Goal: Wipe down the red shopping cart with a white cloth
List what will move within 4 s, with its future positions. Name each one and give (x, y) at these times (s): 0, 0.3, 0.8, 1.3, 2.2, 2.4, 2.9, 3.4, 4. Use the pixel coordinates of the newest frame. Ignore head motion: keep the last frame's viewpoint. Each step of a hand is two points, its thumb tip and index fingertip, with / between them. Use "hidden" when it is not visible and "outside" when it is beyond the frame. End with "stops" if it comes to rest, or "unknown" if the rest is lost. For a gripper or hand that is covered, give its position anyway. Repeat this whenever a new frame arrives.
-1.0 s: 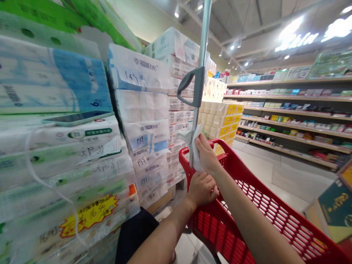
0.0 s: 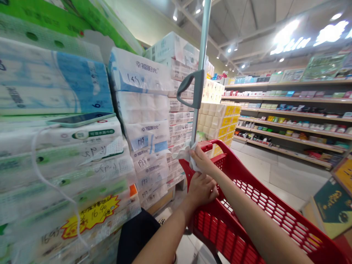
red shopping cart: (242, 209) (240, 207) (240, 205) (240, 207) (242, 209) (239, 206) (235, 201) (234, 201) (236, 203)
white cloth: (188, 155) (186, 159) (195, 151) (197, 155) (200, 161) (201, 163) (230, 147) (219, 159) (215, 164)
right hand: (190, 152)/(187, 147) (189, 156)/(187, 152) (199, 130)/(188, 129) unknown

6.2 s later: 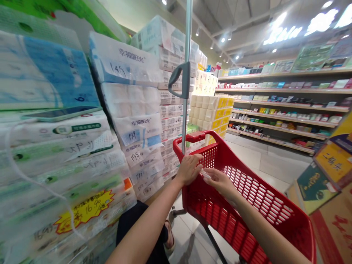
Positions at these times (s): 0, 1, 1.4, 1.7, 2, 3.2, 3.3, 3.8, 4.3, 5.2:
red shopping cart: (234, 198) (234, 198) (232, 196) (235, 198) (234, 197) (230, 178) (228, 178) (228, 178) (224, 181) (224, 181)
white cloth: (205, 174) (200, 185) (239, 228) (219, 201) (209, 190) (222, 220) (230, 229) (234, 227) (249, 232) (237, 233)
left hand: (201, 165)/(204, 159) (200, 162)/(205, 160) (204, 166)/(204, 168) (208, 168)/(208, 169) (206, 166)/(205, 168) (224, 189)/(220, 193) (223, 189)/(219, 194) (222, 188)/(221, 192) (213, 188)/(213, 193) (207, 182)/(210, 177)
right hand: (205, 177)/(204, 170) (204, 180)/(206, 182) (248, 225)/(247, 225) (225, 199)/(227, 201) (215, 188)/(217, 190) (231, 221)/(232, 222) (239, 228)/(239, 227) (245, 224)/(243, 222) (259, 233)/(250, 221) (243, 229)/(244, 226)

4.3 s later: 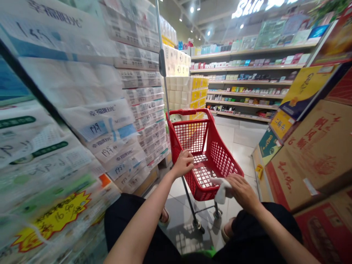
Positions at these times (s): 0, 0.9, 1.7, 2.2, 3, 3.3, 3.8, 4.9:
white cloth: (221, 189) (213, 192) (205, 189) (217, 153) (210, 187) (202, 191) (198, 190) (185, 164)
left hand: (192, 164)/(192, 167) (186, 160)/(189, 155) (200, 172)/(195, 173) (203, 181)/(196, 185) (204, 186)/(202, 173) (204, 191)/(212, 176) (181, 189)/(193, 187) (192, 177)/(191, 175)
right hand: (228, 187)/(222, 181) (216, 189)/(218, 186) (210, 186)/(203, 179) (221, 151)/(215, 147) (214, 188)/(208, 180) (206, 187)/(201, 182) (213, 181)/(211, 184) (216, 177)/(216, 180)

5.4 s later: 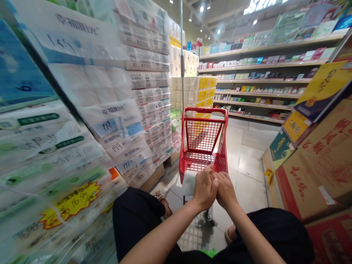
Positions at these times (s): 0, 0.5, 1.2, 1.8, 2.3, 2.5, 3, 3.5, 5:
red shopping cart: (204, 150) (204, 150) (204, 150) (207, 152) (212, 150) (216, 150) (222, 154) (223, 153) (219, 154)
white cloth: (190, 183) (200, 187) (226, 181) (227, 159) (219, 165) (208, 165) (245, 155) (191, 173) (207, 170)
left hand: (215, 179)/(215, 170) (197, 167)/(199, 167) (205, 175)/(200, 179) (196, 176)/(192, 180) (196, 161)/(193, 164) (206, 166)/(200, 166) (197, 165)/(190, 166) (194, 162)/(191, 160) (193, 165)/(189, 167)
right hand: (212, 177)/(209, 176) (196, 178)/(197, 177) (226, 175)/(223, 175) (226, 157)/(222, 155) (217, 160)/(215, 158) (209, 159)/(209, 160) (246, 150)/(246, 148) (193, 166)/(193, 165) (197, 168)/(194, 164)

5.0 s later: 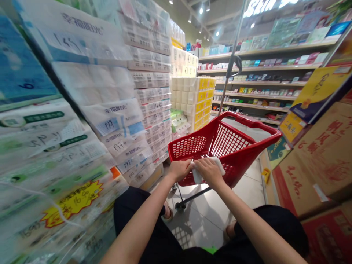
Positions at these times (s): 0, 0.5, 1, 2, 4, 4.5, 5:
red shopping cart: (219, 153) (218, 153) (217, 153) (213, 151) (214, 148) stops
white cloth: (208, 169) (228, 162) (214, 167) (228, 159) (218, 169) (213, 174) (207, 181)
left hand: (194, 164)/(189, 167) (195, 166)/(189, 171) (203, 168)/(199, 170) (209, 167)/(206, 165) (213, 168)/(207, 165) stops
right hand: (198, 168)/(195, 163) (227, 159)/(225, 155) (215, 170)/(211, 160) (218, 166)/(227, 157) (224, 158)/(224, 151) unknown

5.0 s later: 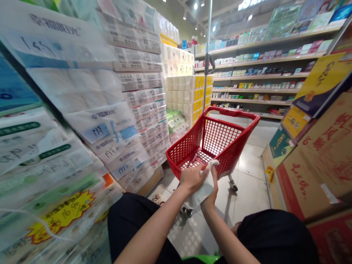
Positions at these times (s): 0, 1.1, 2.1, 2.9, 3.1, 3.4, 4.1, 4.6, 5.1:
red shopping cart: (208, 148) (211, 151) (214, 150) (214, 149) (213, 149) (215, 151) (209, 152) (204, 154) (202, 153)
white cloth: (202, 187) (209, 176) (194, 174) (188, 174) (176, 168) (194, 175) (212, 190) (189, 164) (188, 173)
left hand: (209, 170)/(203, 167) (203, 172)/(198, 158) (183, 172)/(192, 168) (188, 178)/(189, 171) (182, 171)/(183, 166) (202, 180)/(198, 175) (215, 193)/(215, 183) (188, 156)/(192, 154) (199, 178)/(199, 177)
right hand: (208, 177)/(209, 164) (202, 173)/(196, 166) (219, 155)/(218, 159) (221, 155)/(220, 159) (221, 154)/(220, 157) (227, 152)/(224, 152) (228, 160)/(223, 152) (219, 159)/(219, 151) (217, 160)/(217, 152)

